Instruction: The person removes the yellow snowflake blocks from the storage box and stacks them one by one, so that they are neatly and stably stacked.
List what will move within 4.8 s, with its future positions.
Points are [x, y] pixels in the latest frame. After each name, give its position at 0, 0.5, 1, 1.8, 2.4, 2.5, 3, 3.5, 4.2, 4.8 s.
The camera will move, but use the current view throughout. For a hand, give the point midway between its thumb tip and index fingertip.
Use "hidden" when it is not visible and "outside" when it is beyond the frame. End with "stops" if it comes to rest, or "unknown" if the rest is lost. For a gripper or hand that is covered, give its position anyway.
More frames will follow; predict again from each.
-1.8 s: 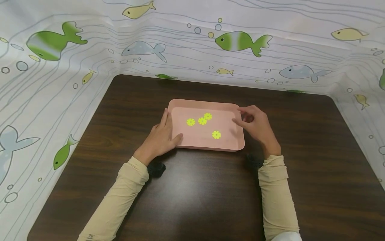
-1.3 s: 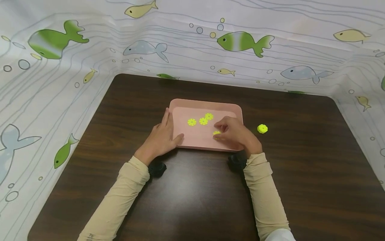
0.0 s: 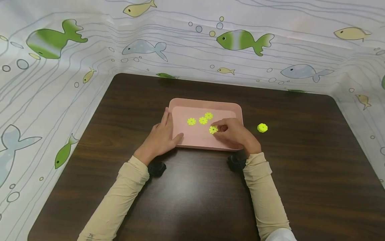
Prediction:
yellow snowflake block: [213, 130] [213, 129] [213, 130] [212, 130] [212, 129] [213, 129] [239, 120] [267, 123] [265, 126] [264, 126]
right hand: [210, 132] [210, 132] [210, 132] [209, 132] [208, 131] [209, 130] [237, 122] [265, 123] [264, 127] [262, 127]

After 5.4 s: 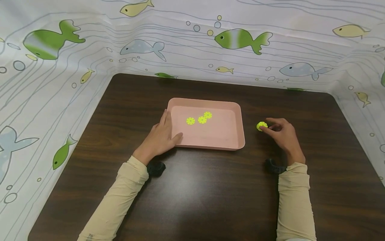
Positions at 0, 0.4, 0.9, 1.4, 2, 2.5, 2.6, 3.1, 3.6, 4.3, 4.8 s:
yellow snowflake block: [203, 120] [203, 120] [203, 120] [201, 120] [202, 121] [202, 122] [202, 122] [203, 121] [220, 116] [265, 121] [263, 124]
right hand: [263, 123] [248, 115] [213, 114] [198, 122] [198, 123] [198, 123] [198, 123] [200, 124] [217, 119] [264, 122] [261, 125]

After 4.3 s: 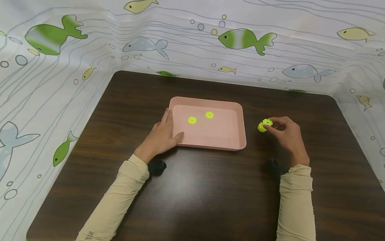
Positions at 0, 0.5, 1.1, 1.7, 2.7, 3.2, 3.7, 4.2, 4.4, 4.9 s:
right hand: [266, 123] [263, 126] [263, 126] [263, 126] [264, 126] [247, 113] [209, 112] [206, 117] [207, 119] [207, 121]

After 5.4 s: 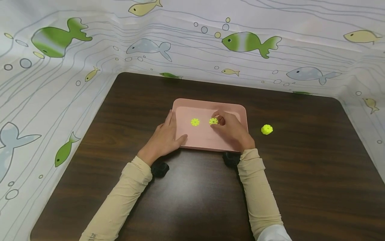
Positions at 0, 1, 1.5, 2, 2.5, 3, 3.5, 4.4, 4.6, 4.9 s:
yellow snowflake block: [214, 121] [214, 122] [223, 118] [256, 120] [276, 125] [271, 127] [270, 128] stops
right hand: [209, 124] [209, 125] [220, 121] [254, 121] [274, 126] [270, 129] [269, 129] [268, 130] [268, 130] [267, 123]

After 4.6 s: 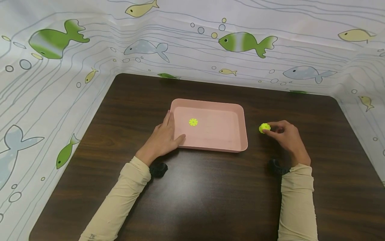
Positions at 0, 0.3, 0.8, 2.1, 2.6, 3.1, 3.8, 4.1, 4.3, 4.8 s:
yellow snowflake block: [193, 122] [193, 122] [193, 122] [193, 122] [194, 123] [194, 123] [194, 122] [194, 122] [197, 120] [212, 119]
right hand: [265, 128] [265, 122] [225, 112] [188, 125] [189, 126] [189, 125] [189, 125] [190, 125] [194, 123] [208, 122]

